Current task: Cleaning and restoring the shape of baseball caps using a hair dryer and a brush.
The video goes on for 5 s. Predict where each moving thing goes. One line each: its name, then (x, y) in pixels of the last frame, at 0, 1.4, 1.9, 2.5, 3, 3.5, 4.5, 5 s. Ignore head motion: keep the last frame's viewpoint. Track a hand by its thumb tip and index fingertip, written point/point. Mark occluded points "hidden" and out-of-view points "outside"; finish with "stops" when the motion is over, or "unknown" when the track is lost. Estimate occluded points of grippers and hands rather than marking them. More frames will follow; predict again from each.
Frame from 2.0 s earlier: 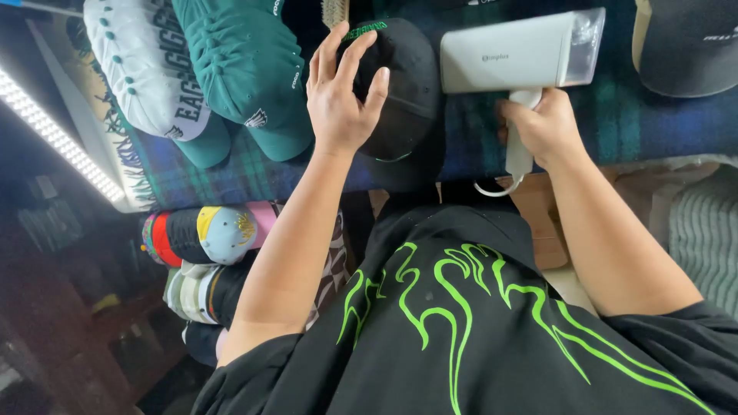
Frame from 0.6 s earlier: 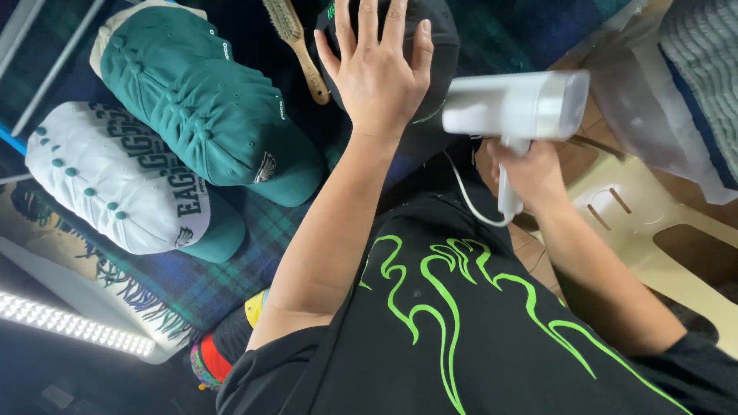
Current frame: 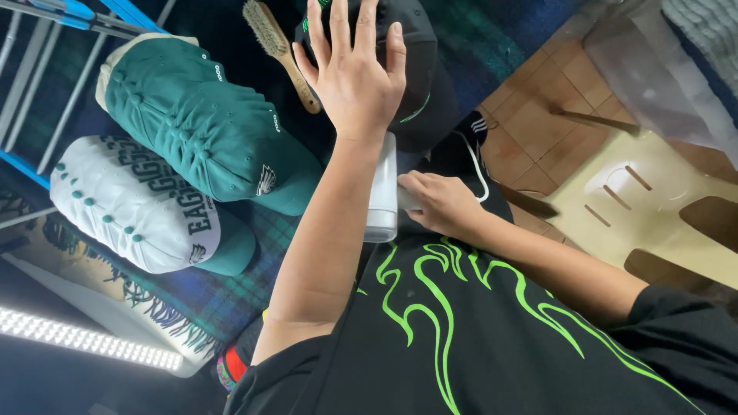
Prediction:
white handheld steamer dryer: (383, 194) outside outside outside stops
black cap with green logo: (406, 67) (366, 43) (378, 85) (379, 78) outside outside outside outside
left hand: (396, 28)/outside (292, 84)/(291, 66) (406, 151)/(397, 146) (417, 150)/(399, 138) (398, 100)/(377, 86) outside outside outside
right hand: (412, 209)/(404, 185) (534, 22)/(530, 8) outside outside outside outside outside outside

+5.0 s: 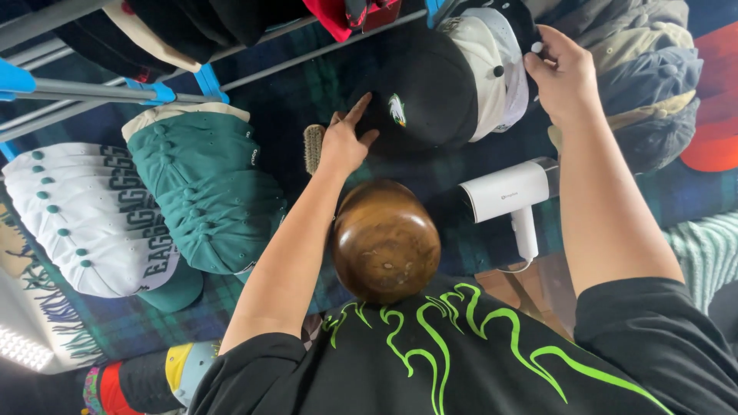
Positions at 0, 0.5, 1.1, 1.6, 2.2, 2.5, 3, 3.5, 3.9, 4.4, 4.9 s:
black cap with green logo: (421, 90) (444, 118) stops
wooden brush: (314, 152) (314, 152) (314, 152) (310, 160) (473, 319) (380, 307) (448, 290) (462, 258) (466, 277) (473, 310) (473, 310)
wooden hat form: (386, 242) (386, 242) (390, 241) (358, 286) stops
teal Eagles cap: (231, 233) (231, 233) (231, 233) (231, 233) (231, 233) (231, 233) (239, 245) (221, 270) (417, 363) (395, 274) (386, 253)
left hand: (377, 132)/(368, 92) (369, 143)/(353, 106) (298, 263)/(287, 257) (327, 194)/(313, 194) (325, 351)/(320, 331) (269, 307)/(272, 296) (260, 300)/(264, 301) (248, 333)/(246, 325) (306, 354)/(323, 354) (315, 335)/(328, 331) (374, 334)/(377, 345)
right hand: (528, 57)/(540, 26) (548, 122)/(566, 82) (446, 223)/(435, 200) (459, 287)/(455, 264) (443, 315)/(449, 307) (379, 316)/(391, 303) (444, 298)/(453, 300) (460, 259)/(479, 249) (450, 301)/(445, 277) (490, 289)/(479, 258) (402, 192)/(392, 195)

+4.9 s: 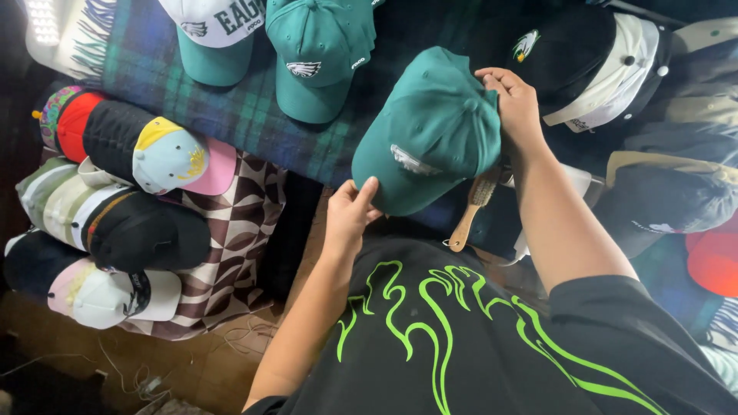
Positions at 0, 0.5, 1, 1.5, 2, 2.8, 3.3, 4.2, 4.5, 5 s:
wooden brush: (474, 207) (474, 207) (474, 207) (474, 207) (476, 202) (367, 181) (376, 175) (354, 97) (352, 172) (386, 57)
teal Eagles cap: (429, 129) (434, 136) (434, 135) (437, 137) (437, 137) (447, 137) (442, 139) (438, 152) (448, 154) (440, 134)
left hand: (374, 179)/(366, 195) (394, 194)/(392, 210) (393, 194)/(386, 200) (406, 87)/(400, 59) (377, 97)/(397, 103) (372, 173)/(381, 167) (373, 178)/(370, 184) (373, 185)/(379, 181) (382, 204)/(380, 188) (377, 201)/(377, 189)
right hand: (487, 79)/(475, 77) (460, 69)/(444, 66) (509, 104)/(492, 89) (522, 167)/(535, 133) (494, 184)/(499, 176) (380, 213)/(369, 194) (414, 204)/(394, 176) (424, 102)/(391, 90) (378, 155)/(371, 160) (414, 43)/(402, 39)

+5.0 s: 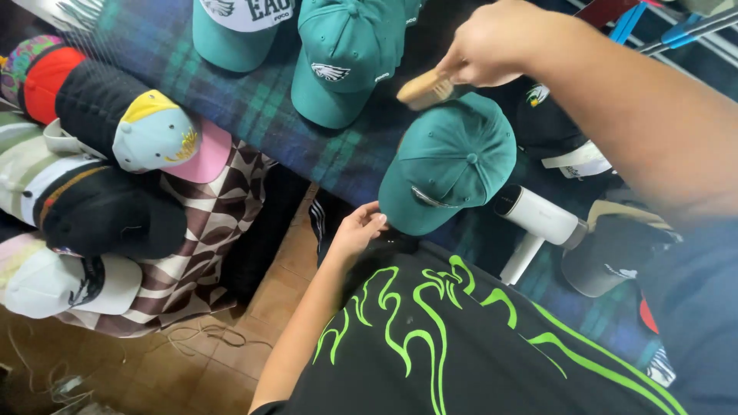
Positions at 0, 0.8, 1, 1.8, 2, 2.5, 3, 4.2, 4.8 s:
wooden brush: (436, 84) (540, 139) (556, 166) (580, 156) (515, 202) (511, 188) (410, 278) (391, 203) (452, 231)
teal Eagles cap: (452, 161) (447, 162) (442, 161) (447, 161) (449, 160) (447, 160) (446, 159) (442, 162) (423, 165)
left hand: (384, 217)/(382, 205) (391, 218)/(387, 208) (392, 211)/(382, 201) (394, 201)/(386, 188) (397, 186)/(392, 165) (402, 189)/(394, 177) (395, 186)/(388, 177) (371, 132)/(383, 172) (386, 169)/(386, 178)
right hand: (458, 76)/(443, 69) (551, 169)/(553, 147) (546, 203)/(552, 186) (568, 194)/(584, 171) (493, 233)/(511, 216) (491, 209)/(508, 199) (388, 297)/(410, 291) (399, 231)/(393, 215) (426, 241)/(448, 237)

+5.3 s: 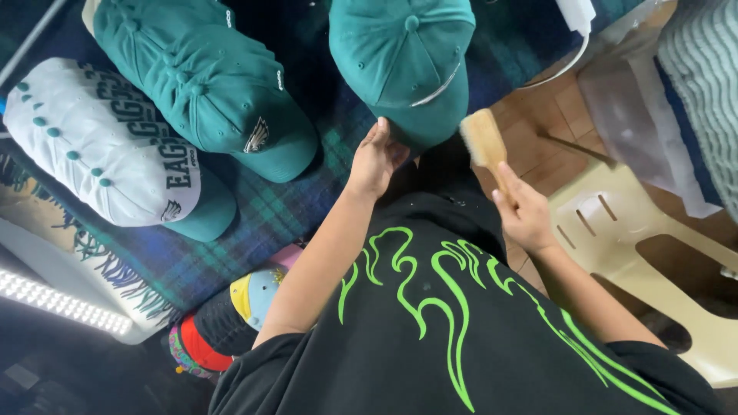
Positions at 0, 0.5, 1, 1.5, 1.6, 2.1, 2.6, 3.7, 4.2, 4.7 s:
wooden brush: (494, 159) (477, 46) (524, 75) (443, 20) outside (384, 58) (352, 121) outside (539, 48) (475, 33)
teal Eagles cap: (401, 58) (399, 54) (399, 53) (395, 43) (398, 35) (382, 48) (409, 62) (416, 24) stops
left hand: (382, 120)/(394, 120) (378, 117)/(390, 119) (383, 119)/(396, 123) (384, 118)/(397, 122) (381, 116)/(396, 114) (391, 123)/(393, 134) (413, 139)/(411, 134) (425, 114)/(381, 118) (424, 116)/(387, 121) (421, 127)/(393, 124)
right hand: (497, 194)/(503, 167) (476, 84)/(484, 51) (523, 111)/(529, 80) (480, 54)/(462, 49) outside (429, 23)/(395, 56) (343, 102)/(339, 111) outside (565, 70)/(552, 51) (486, 54)/(493, 37)

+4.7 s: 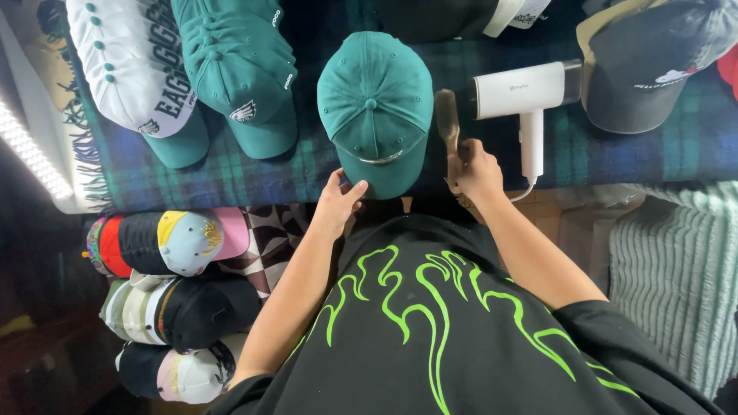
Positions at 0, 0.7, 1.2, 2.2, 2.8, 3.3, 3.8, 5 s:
white handheld steamer dryer: (525, 92) (527, 84) (497, 62) (406, 44) (358, 15) (322, 37) (281, 88) (241, 99)
wooden brush: (450, 138) (450, 162) stops
teal Eagles cap: (376, 110) (374, 110) (375, 111) (360, 119) (313, 128) (291, 142) stops
left hand: (364, 183)/(350, 168) (364, 185)/(350, 169) (366, 183)/(353, 169) (360, 184)/(352, 173) (330, 193)/(332, 166) (321, 201)/(328, 165) (316, 204)/(325, 166) (313, 201)/(325, 165)
right hand: (452, 158)/(465, 149) (520, 151)/(537, 125) (498, 129)/(520, 83) (452, 109)/(441, 53) (405, 70)/(373, 6) (351, 79)/(315, 39) (312, 125)/(276, 87) (238, 84)/(236, 87)

